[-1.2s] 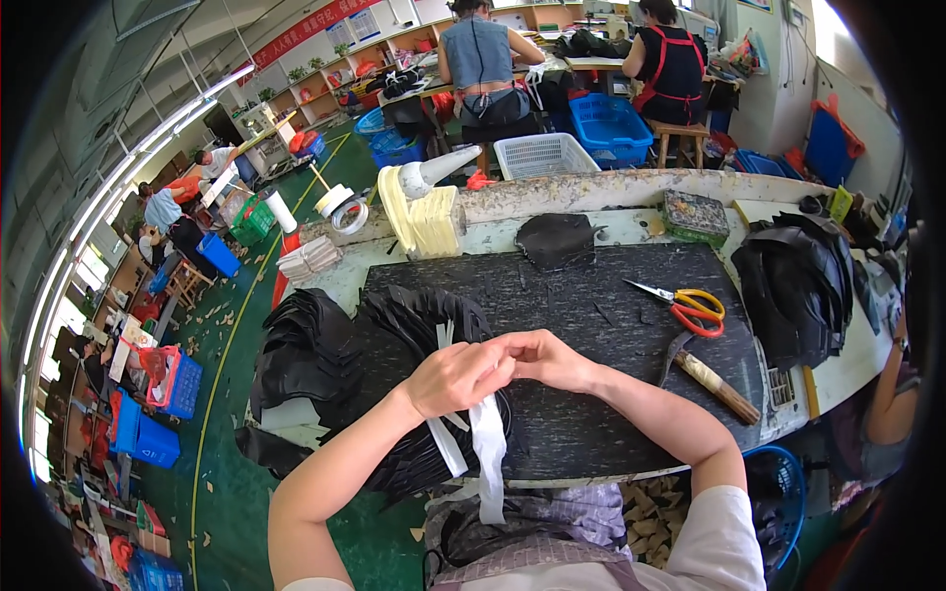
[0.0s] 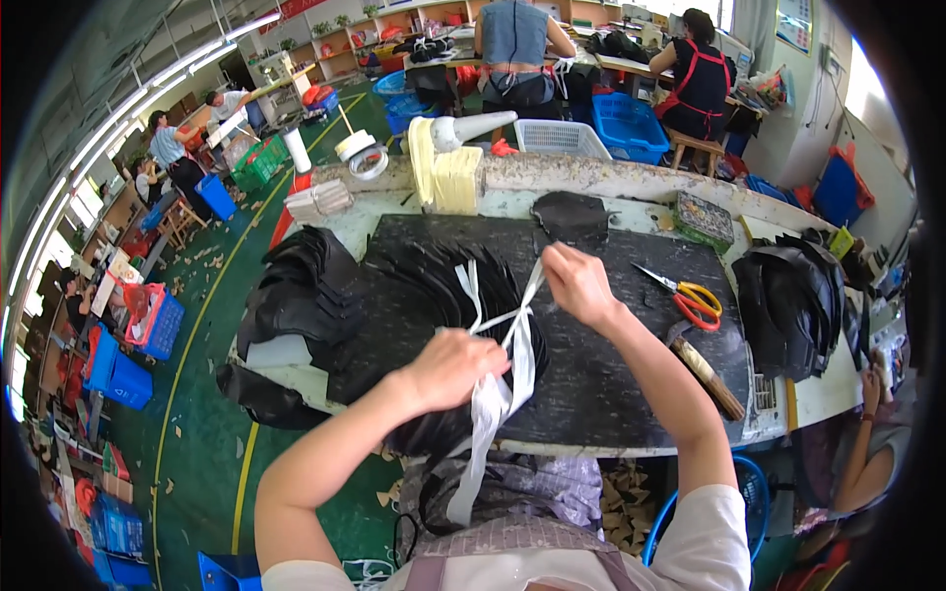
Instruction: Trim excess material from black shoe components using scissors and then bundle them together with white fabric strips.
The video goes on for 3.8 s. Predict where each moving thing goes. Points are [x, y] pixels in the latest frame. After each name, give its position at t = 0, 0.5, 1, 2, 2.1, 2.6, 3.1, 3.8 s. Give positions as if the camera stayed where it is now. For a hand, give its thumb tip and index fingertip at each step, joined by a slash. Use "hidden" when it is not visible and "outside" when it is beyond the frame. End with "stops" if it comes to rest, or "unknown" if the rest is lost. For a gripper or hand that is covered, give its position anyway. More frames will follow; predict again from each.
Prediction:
bundle of black shoe pieces: [451, 325] [451, 325] [451, 325] [451, 325] [451, 325] [393, 309] [328, 205] [314, 228]
knotted white fabric strip: [510, 340] [458, 356] [458, 356] [458, 356] [458, 356] [417, 293] [332, 185] [332, 185]
red and yellow scissors: [686, 297] [676, 290] [683, 327] [636, 329] [670, 290] [665, 259] [665, 259] hidden
long white fabric strip: hidden hidden hidden hidden hidden hidden [328, 443] [485, 377]
left hand: [500, 370]/[486, 370] [397, 456]/[397, 448] [505, 463]/[493, 442] [473, 448]/[449, 429] [457, 354]/[420, 327] [429, 378]/[411, 310] [375, 273]/[360, 248] [446, 445]/[439, 394]
right hand: [550, 267]/[550, 264] [679, 301]/[689, 286] [681, 332]/[700, 320] [640, 348]/[653, 330] [681, 307]/[688, 288] [477, 362]/[504, 261] [378, 232]/[377, 200] [575, 279]/[567, 282]

